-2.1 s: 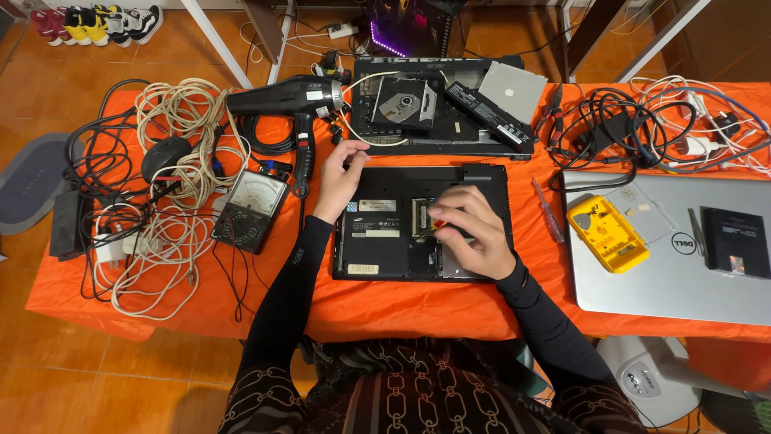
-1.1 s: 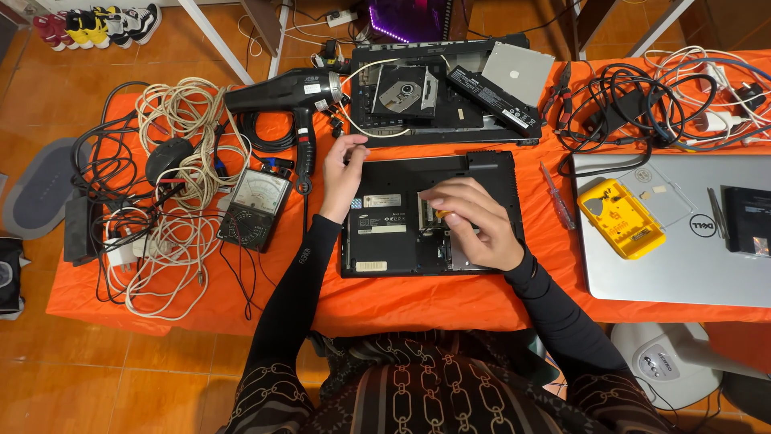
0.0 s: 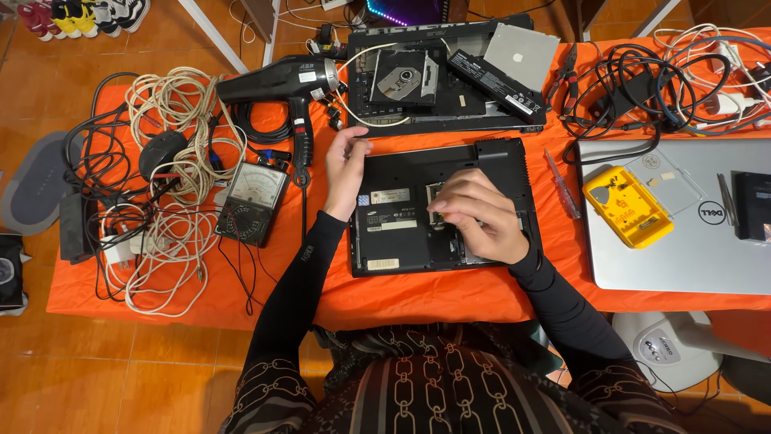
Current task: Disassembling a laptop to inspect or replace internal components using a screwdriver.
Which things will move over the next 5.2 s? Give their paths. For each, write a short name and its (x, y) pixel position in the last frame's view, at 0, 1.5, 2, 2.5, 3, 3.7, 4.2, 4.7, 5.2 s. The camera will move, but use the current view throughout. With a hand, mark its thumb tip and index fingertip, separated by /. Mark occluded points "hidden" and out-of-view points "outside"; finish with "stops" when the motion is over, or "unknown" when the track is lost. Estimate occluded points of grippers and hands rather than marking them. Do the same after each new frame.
left hand: (363, 143)/(367, 131) (367, 144)/(373, 137) (366, 145)/(372, 138) (367, 144)/(373, 137) (367, 144)/(374, 136) (369, 145)/(375, 139) (367, 146)/(374, 140) (368, 145)/(375, 139) (377, 176)/(353, 149)

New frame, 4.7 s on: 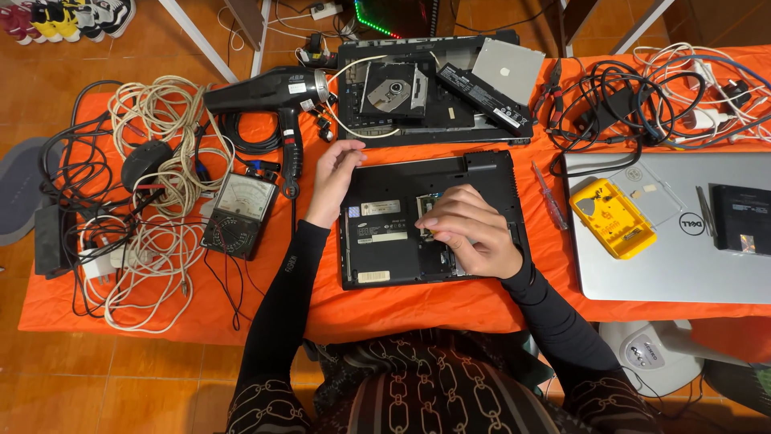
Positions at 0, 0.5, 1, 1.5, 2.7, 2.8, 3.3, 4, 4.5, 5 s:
yellow and red screwdriver: (429, 231) (432, 230) (435, 227) (432, 230) (434, 227) (435, 228) (433, 233) (437, 223) (450, 221) (441, 234)
left hand: (357, 153)/(364, 147) (367, 186)/(343, 158) (389, 229)/(366, 206) (384, 230)/(367, 209) (379, 229)/(365, 210) (378, 231)/(365, 213) (374, 232)/(364, 215) (374, 231)/(366, 215) (366, 239)/(359, 220) (367, 232)/(363, 217)
right hand: (434, 233)/(424, 224) (433, 234)/(423, 221) (433, 230)/(425, 211) (432, 232)/(422, 219) (431, 231)/(422, 213) (430, 234)/(422, 214) (429, 237)/(423, 224) (432, 227)/(428, 211) (447, 220)/(443, 200) (439, 239)/(437, 228)

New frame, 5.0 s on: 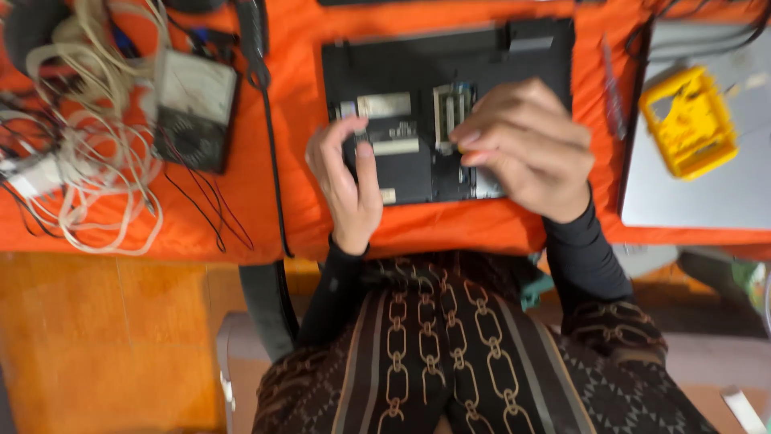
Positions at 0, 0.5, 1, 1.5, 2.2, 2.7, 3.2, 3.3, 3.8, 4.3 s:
yellow and red screwdriver: (467, 153) (463, 143) (452, 147) (451, 142) (452, 139) (517, 132) (629, 140) (618, 149) hidden hidden
left hand: (365, 144)/(360, 123) (364, 148)/(354, 127) (361, 146)/(353, 126) (361, 145)/(355, 124) (361, 142)/(354, 120) (360, 140)/(353, 119) (369, 141)/(361, 121) (369, 142)/(360, 121) (372, 141)/(366, 127) (355, 142)/(341, 121)
right hand: (463, 161)/(462, 145) (449, 152)/(450, 118) (440, 156)/(440, 113) (440, 150)/(438, 112) (446, 142)/(444, 104) (510, 133)/(541, 109) (627, 147)/(632, 159) (612, 148)/(616, 151) (570, 148)/(571, 141) (557, 151)/(567, 125)

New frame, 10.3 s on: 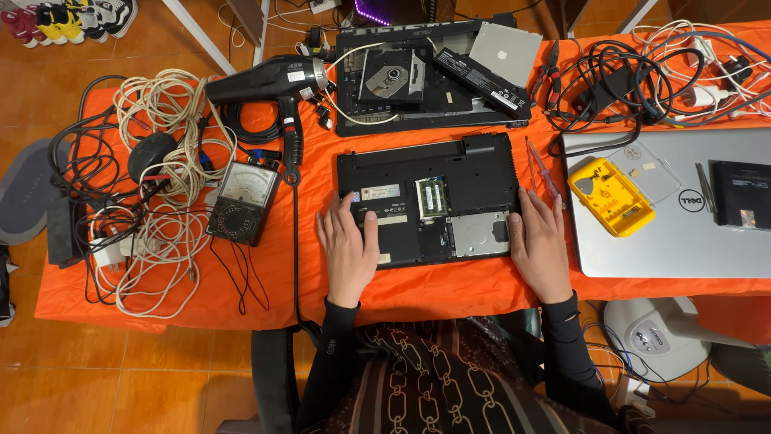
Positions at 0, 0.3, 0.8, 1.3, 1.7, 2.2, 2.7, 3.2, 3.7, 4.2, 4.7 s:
black optical drive: (392, 77) (392, 77) (392, 77) (392, 77) (392, 77) (392, 77) (392, 77) (392, 77) (405, 88) (397, 82) (387, 73)
left hand: (370, 216)/(351, 196) (374, 215)/(351, 195) (376, 207)/(345, 188) (375, 209)/(346, 189) (377, 208)/(346, 187) (380, 211)/(354, 187) (323, 230)/(323, 209) (334, 233)/(334, 213) (355, 140)/(357, 126) (347, 144)/(355, 129) (348, 142)/(357, 121)
right hand: (512, 215)/(521, 190) (511, 215)/(522, 190) (513, 216)/(522, 191) (514, 215)/(521, 189) (514, 216)/(523, 191) (519, 198)/(526, 174) (517, 86)/(523, 73) (423, 96)/(446, 39) (408, 130)/(424, 59) (408, 109)/(437, 40) (415, 84)/(430, 77)

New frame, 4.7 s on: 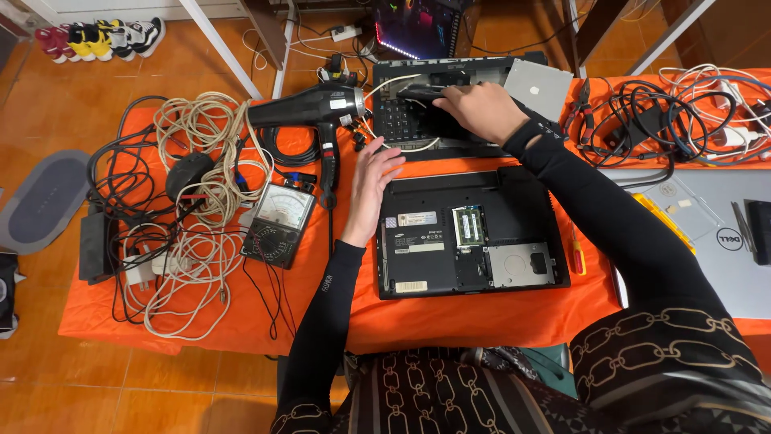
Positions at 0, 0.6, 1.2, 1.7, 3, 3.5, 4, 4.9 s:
black optical drive: (424, 94) (399, 144) (401, 143) (414, 138) (458, 152) (473, 156) (476, 153) (487, 161)
silver optical drive cover: (537, 88) (537, 88) (540, 82) (536, 58) (453, 158) (464, 159) stops
left hand: (374, 157)/(381, 138) (373, 153)/(390, 142) (366, 152)/(387, 142) (373, 133)/(391, 125) (437, 178)/(431, 152) (431, 172)/(444, 151) (436, 179)/(447, 158) (442, 182)/(451, 161)
right hand: (439, 105)/(453, 99) (470, 137)/(464, 108) (556, 73)/(574, 73) (580, 41)/(588, 29) (446, 209)/(490, 138) (454, 201)/(492, 137) stops

